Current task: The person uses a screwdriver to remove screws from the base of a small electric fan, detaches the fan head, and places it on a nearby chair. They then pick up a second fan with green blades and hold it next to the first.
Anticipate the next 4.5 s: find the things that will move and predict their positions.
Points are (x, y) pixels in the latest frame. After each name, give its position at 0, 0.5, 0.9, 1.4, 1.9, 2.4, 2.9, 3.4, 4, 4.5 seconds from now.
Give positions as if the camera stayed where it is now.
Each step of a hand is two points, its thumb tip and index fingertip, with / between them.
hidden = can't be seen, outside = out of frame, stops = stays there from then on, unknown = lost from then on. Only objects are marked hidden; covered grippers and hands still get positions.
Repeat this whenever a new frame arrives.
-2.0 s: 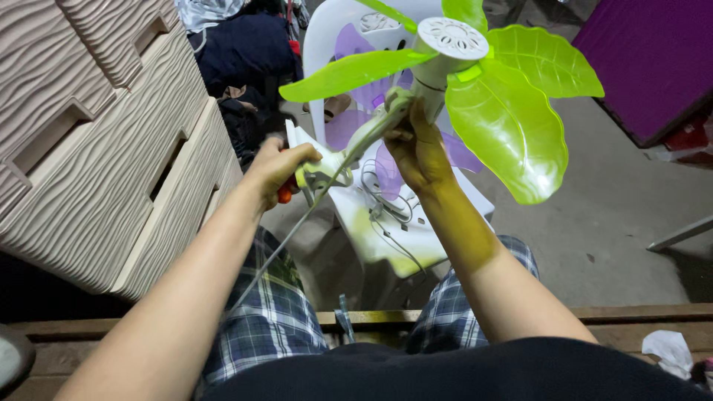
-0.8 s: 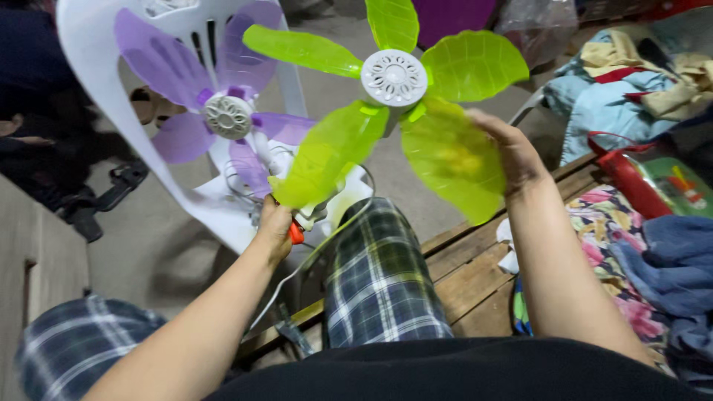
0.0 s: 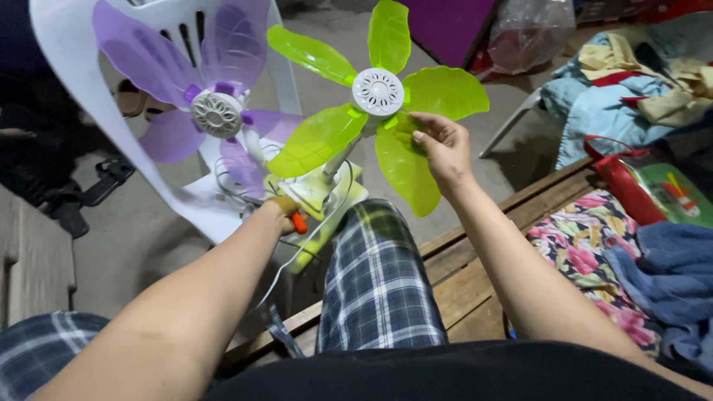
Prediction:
green-bladed fan: (378, 95) (358, 97) (355, 114) (360, 117) (358, 106) (371, 105) (368, 122) (334, 132) (330, 143) (353, 112)
orange-handled screwdriver: (296, 221) (262, 191) (246, 200) (247, 193) (252, 171) (271, 169) (260, 160) (215, 157) (215, 166) (218, 122)
left hand: (305, 201)/(307, 194) (255, 163)/(262, 162) (254, 170)/(246, 169) (260, 173)/(250, 168) (271, 166)/(264, 156) (290, 170)/(283, 160) (277, 166)/(268, 158) (232, 162)/(218, 152) (232, 171)/(219, 162) (241, 111)/(235, 117)
right hand: (416, 133)/(411, 115) (391, 140)/(387, 120) (370, 165)/(371, 142) (371, 158)/(367, 144) (370, 143)/(366, 130) (386, 141)/(382, 130) (368, 152)/(364, 143) (337, 161)/(334, 158) (336, 167)/(332, 164) (349, 142)/(345, 144)

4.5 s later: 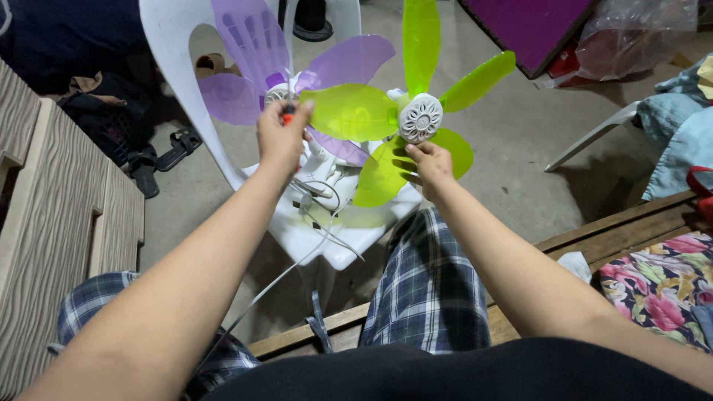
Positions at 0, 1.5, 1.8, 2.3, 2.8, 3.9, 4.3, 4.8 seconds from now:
green-bladed fan: (420, 118) (432, 108) (410, 107) (405, 126) (410, 140) (425, 138) (421, 146) (432, 161)
purple-bladed fan: (283, 98) (288, 126) (291, 127) (298, 129) (299, 130) (300, 128) (292, 135) (295, 143)
orange-handled screwdriver: (287, 114) (260, 109) (269, 109) (288, 115) (287, 118) (265, 116) (246, 138) (250, 159)
left hand: (311, 105)/(303, 111) (281, 96)/(272, 93) (293, 96)/(286, 92) (308, 107)/(302, 103) (308, 112)/(303, 101) (290, 112)/(286, 97) (272, 111)/(267, 110) (271, 119)/(263, 115)
right hand: (409, 147)/(405, 149) (428, 107)/(428, 132) (393, 113)/(396, 132) (383, 148)/(381, 155) (382, 156)/(370, 159) (407, 149)/(443, 138) (400, 154)/(451, 156) (423, 151)/(434, 159)

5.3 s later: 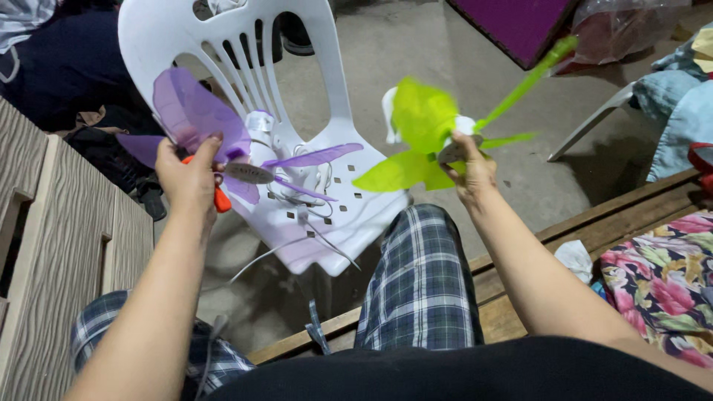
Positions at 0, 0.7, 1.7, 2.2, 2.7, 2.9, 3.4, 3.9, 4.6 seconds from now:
green-bladed fan: (452, 136) (448, 127) (392, 102) (357, 85) (350, 85) (347, 87) (335, 117) (338, 157) (326, 180)
purple-bladed fan: (248, 169) (297, 147) (288, 88) (281, 76) (254, 80) stops
orange-handled screwdriver: (212, 187) (261, 175) (252, 80) (258, 133) (250, 188) (243, 169) (224, 156) (225, 184) (236, 226)
left hand: (218, 138)/(195, 132) (244, 109)/(242, 119) (256, 48)/(250, 42) (250, 83)/(254, 82) (275, 147)/(273, 153) (256, 119)/(253, 121) (226, 98)/(224, 107) (241, 125)/(236, 139) (246, 171)/(236, 181)
right hand: (459, 135)/(459, 136) (467, 131)/(449, 126) (386, 112)/(408, 89) (345, 100)/(375, 73) (333, 100)/(368, 79) (349, 106)/(379, 67) (375, 151)/(383, 158) (363, 188)/(368, 194) (355, 196)/(367, 202)

